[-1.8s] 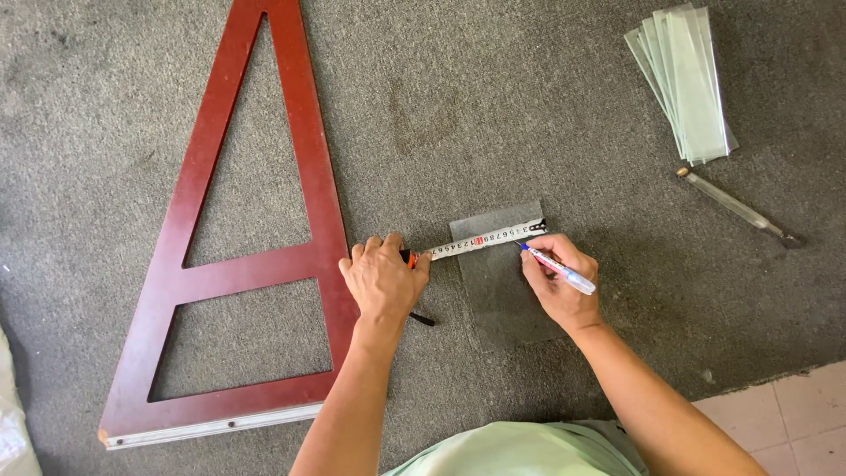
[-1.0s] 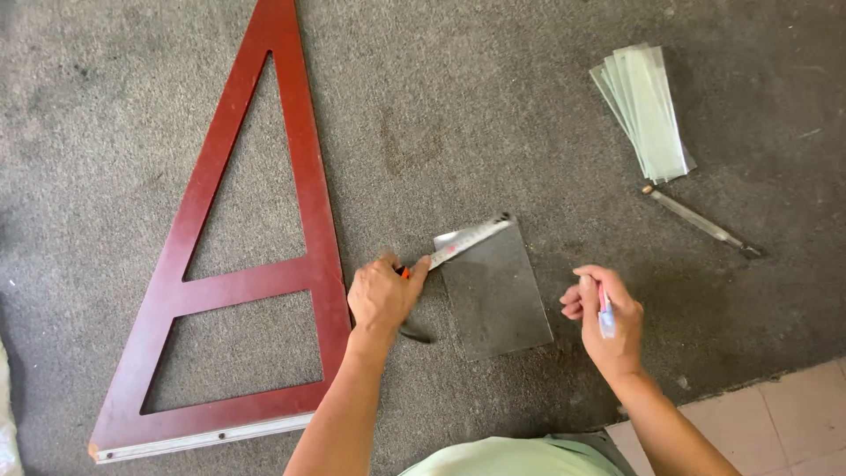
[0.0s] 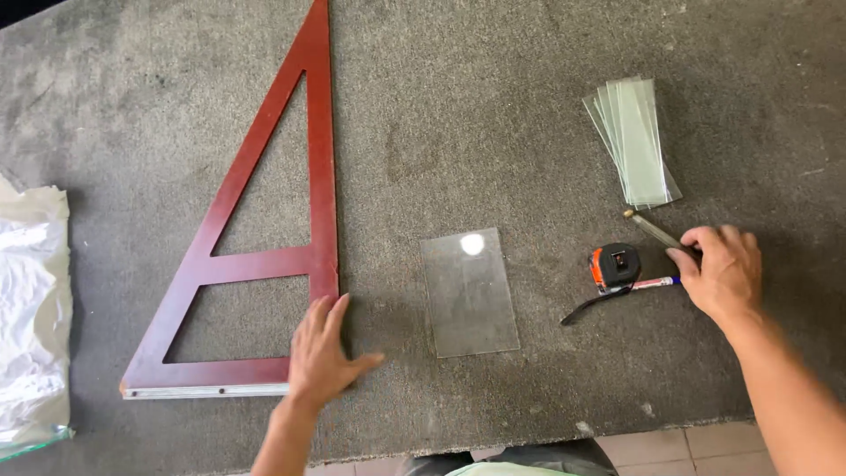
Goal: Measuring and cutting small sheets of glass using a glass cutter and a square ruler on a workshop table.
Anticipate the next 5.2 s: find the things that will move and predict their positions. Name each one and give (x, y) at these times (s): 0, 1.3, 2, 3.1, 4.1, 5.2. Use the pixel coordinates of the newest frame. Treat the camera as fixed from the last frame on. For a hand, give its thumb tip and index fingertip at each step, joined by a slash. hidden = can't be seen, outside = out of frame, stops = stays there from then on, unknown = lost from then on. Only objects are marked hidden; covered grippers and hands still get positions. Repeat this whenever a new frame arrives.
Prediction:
red triangular square ruler: (258, 266) (380, 242) (377, 228) (376, 227) (372, 234) (369, 234)
pen-shaped glass cutter: (664, 237) (518, 346) (515, 337) (514, 330) (528, 265) (491, 331)
left hand: (381, 359)/(344, 290) (421, 387)/(396, 332) (377, 376)/(355, 330) (413, 371)/(391, 312) (461, 370)/(450, 300) (453, 371)/(449, 301)
right hand: (675, 254)/(689, 241) (498, 363)/(494, 366) (493, 351)/(488, 356) (489, 347)/(486, 349) (495, 252)/(499, 248) (470, 304)/(479, 309)

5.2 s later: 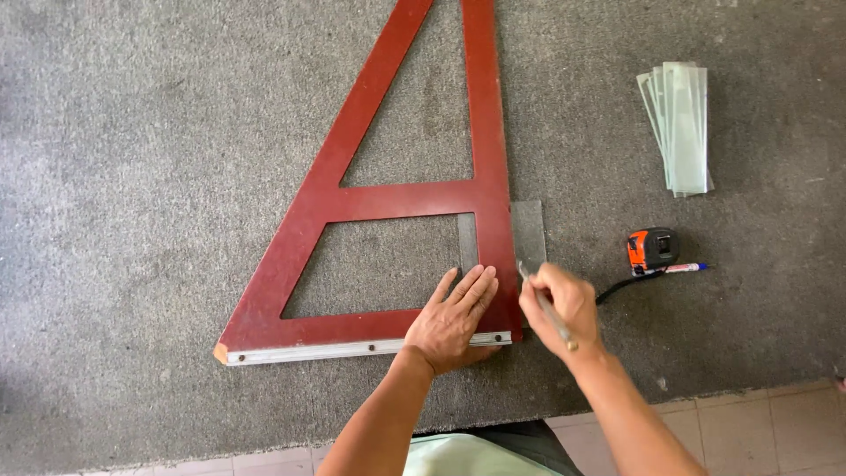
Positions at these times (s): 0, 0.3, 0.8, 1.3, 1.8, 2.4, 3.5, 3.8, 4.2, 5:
red triangular square ruler: (403, 201) (402, 208) (316, 230) (328, 228) stops
orange and black tape measure: (652, 250) (652, 250) (652, 250) (652, 250) (652, 250) (652, 250) (533, 320) (495, 358) (477, 360) (516, 447)
white and blue marker pen: (679, 268) (679, 268) (679, 268) (679, 268) (679, 268) (679, 268) (649, 269) (693, 282) (698, 331) (578, 434)
pen-shaped glass cutter: (549, 308) (575, 386) (565, 299) (590, 340) (616, 333) (716, 198) (732, 224) stops
clear glass sheet: (508, 267) (508, 267) (515, 260) (522, 278) (540, 270) (486, 286) (509, 270) stops
narrow glass strip: hidden hidden hidden hidden hidden (717, 133) (687, 142) stops
left hand: (495, 348)/(494, 277) (496, 356)/(490, 283) (406, 389)/(380, 338) (512, 330)/(534, 366) (517, 300)/(537, 329) (495, 335)/(519, 355) (520, 301)/(500, 310) (465, 332)/(480, 328) (447, 340)/(469, 327) (533, 457)/(506, 414)
right hand: (527, 280)/(538, 285) (549, 358)/(553, 359) (533, 302)/(571, 294) (546, 307)/(561, 321) (564, 301)/(569, 321) (664, 187)/(664, 208) (649, 274)/(656, 266) (630, 280)/(623, 269) (657, 299)/(650, 292) (522, 446)/(544, 423)

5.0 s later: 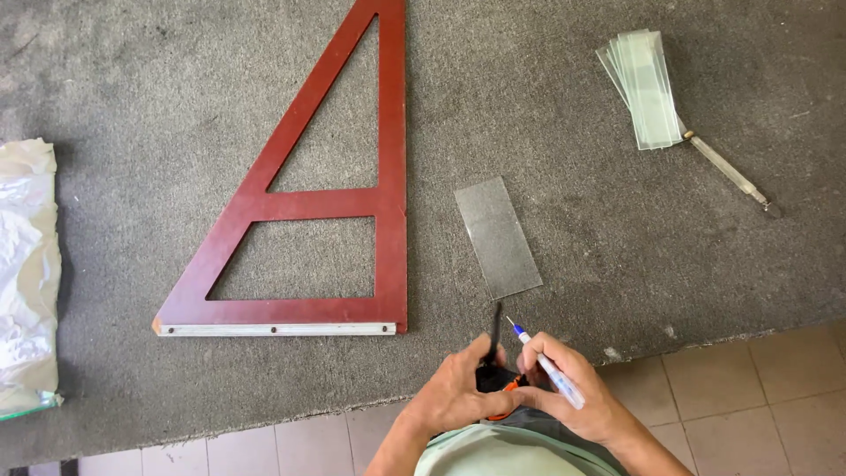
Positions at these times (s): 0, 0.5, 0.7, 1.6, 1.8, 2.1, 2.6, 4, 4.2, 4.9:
orange and black tape measure: (497, 387) (450, 308) (440, 290) (443, 282) (443, 281) (444, 281) (444, 279) (423, 199) stops
white and blue marker pen: (549, 366) (576, 283) (577, 272) (544, 276) (544, 274) (542, 273) (554, 270) (493, 154) (491, 150) (500, 148)
left hand: (516, 400)/(494, 365) (466, 314)/(450, 312) (452, 292)/(439, 290) (449, 286)/(435, 281) (449, 286)/(435, 277) (449, 285)/(435, 278) (452, 285)/(438, 277) (428, 205)/(415, 205) stops
right hand: (513, 396)/(533, 374) (544, 292)/(558, 286) (559, 265)/(560, 251) (516, 288)/(517, 279) (515, 286)/(516, 279) (514, 286)/(515, 279) (524, 283)/(525, 278) (482, 198)/(485, 191) stops

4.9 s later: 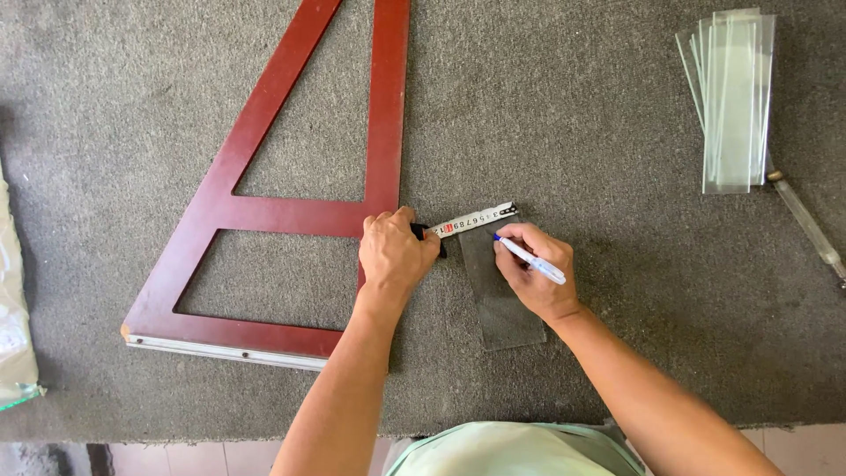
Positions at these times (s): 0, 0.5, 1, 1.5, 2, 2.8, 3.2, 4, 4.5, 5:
red triangular square ruler: (293, 217) (293, 217) (293, 217) (326, 223) (383, 251) (383, 250) (383, 250) (374, 258) (371, 248) (366, 248)
orange and black tape measure: (422, 237) (595, 270) (662, 265) stops
white and blue marker pen: (530, 259) (697, 275) (710, 266) stops
pen-shaped glass cutter: (808, 225) (808, 225) (810, 229) (683, 350) (556, 374) (556, 369) (554, 366) (610, 341) (545, 253) (497, 256)
left hand: (428, 233)/(411, 223) (611, 230)/(564, 249) (443, 317)/(405, 261) (353, 398)/(328, 341) (420, 411)/(396, 365) (427, 414)/(400, 365) (426, 415)/(399, 363) (477, 361)/(449, 281) (481, 333)/(464, 241) (479, 333)/(462, 241)
right hand: (501, 243)/(504, 238) (670, 287)/(680, 314) (805, 243)/(844, 237) (649, 353)/(649, 359) (524, 378)/(523, 371) (526, 374)/(526, 379) (527, 374)/(528, 381) (583, 314)/(566, 310) (524, 235)/(525, 234) (482, 232)/(489, 232)

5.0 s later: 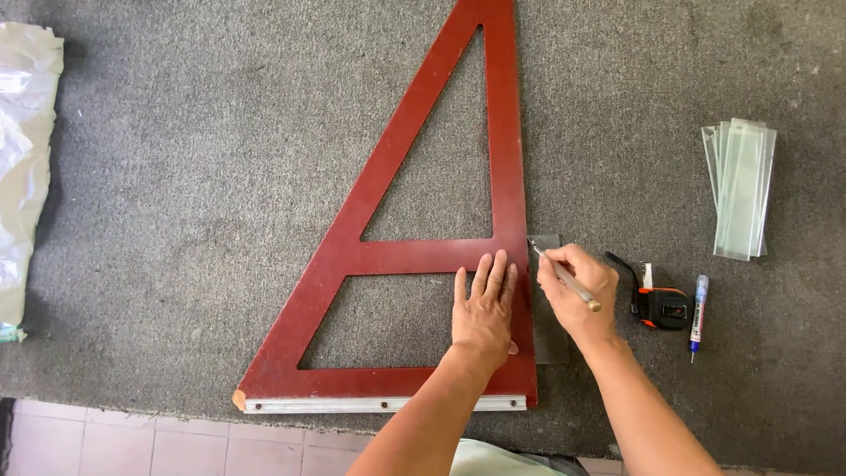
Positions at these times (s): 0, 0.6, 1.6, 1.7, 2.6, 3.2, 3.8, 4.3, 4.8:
red triangular square ruler: (422, 257) (425, 257) (375, 249) (338, 235) (306, 228) stops
pen-shaped glass cutter: (566, 276) (567, 289) (609, 394) (609, 389) outside (628, 461) (811, 317) (822, 241) (836, 311)
clear glass sheet: (539, 299) (539, 299) (558, 312) (562, 312) (554, 377) (524, 361) (535, 329) (553, 332) (568, 329)
narrow glass strip: hidden hidden hidden hidden outside (577, 392) (789, 278) (812, 240) (812, 240)
left hand: (514, 352)/(511, 264) (517, 351)/(515, 264) (366, 411)/(361, 357) (341, 388)/(325, 342) (549, 422)/(551, 465) (531, 426)/(511, 443) (552, 374)/(506, 353) (517, 374)/(499, 339) (500, 333)/(517, 301)
right hand: (544, 257)/(549, 258) (547, 266)/(556, 271) (561, 369)/(605, 358) (559, 370)/(599, 362) (613, 446)/outside (563, 398)/(573, 410) (728, 272)/(724, 283) (745, 231)/(761, 235) (777, 298)/(787, 289)

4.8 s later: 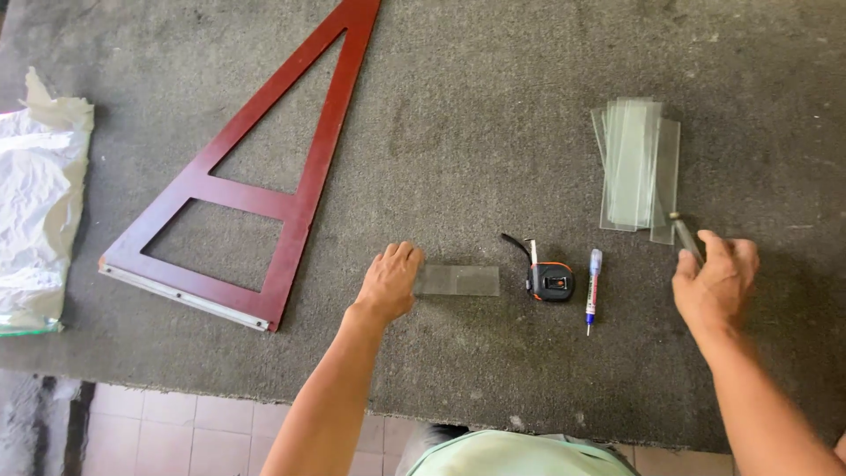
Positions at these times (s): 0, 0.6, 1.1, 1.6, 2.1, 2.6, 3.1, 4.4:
orange and black tape measure: (551, 282) (548, 278) (477, 386) (373, 380) (331, 289) (332, 278) (332, 271) (334, 269)
white and blue marker pen: (592, 288) (624, 291) (551, 350) (430, 392) (515, 319) (476, 340) (440, 287) (444, 280)
clear glass sheet: (452, 280) (433, 277) stops
left hand: (403, 290)/(418, 260) (576, 299)/(541, 259) (500, 386)/(496, 372) (402, 382)/(390, 368) (363, 290)/(344, 284) (364, 282)/(344, 275) stops
right hand: (685, 254)/(696, 244) (615, 304)/(619, 307) (538, 349)/(541, 335) (454, 381)/(466, 376) (530, 297)/(542, 295) (501, 327)/(503, 320) (457, 287)/(462, 283) (454, 281)/(459, 279)

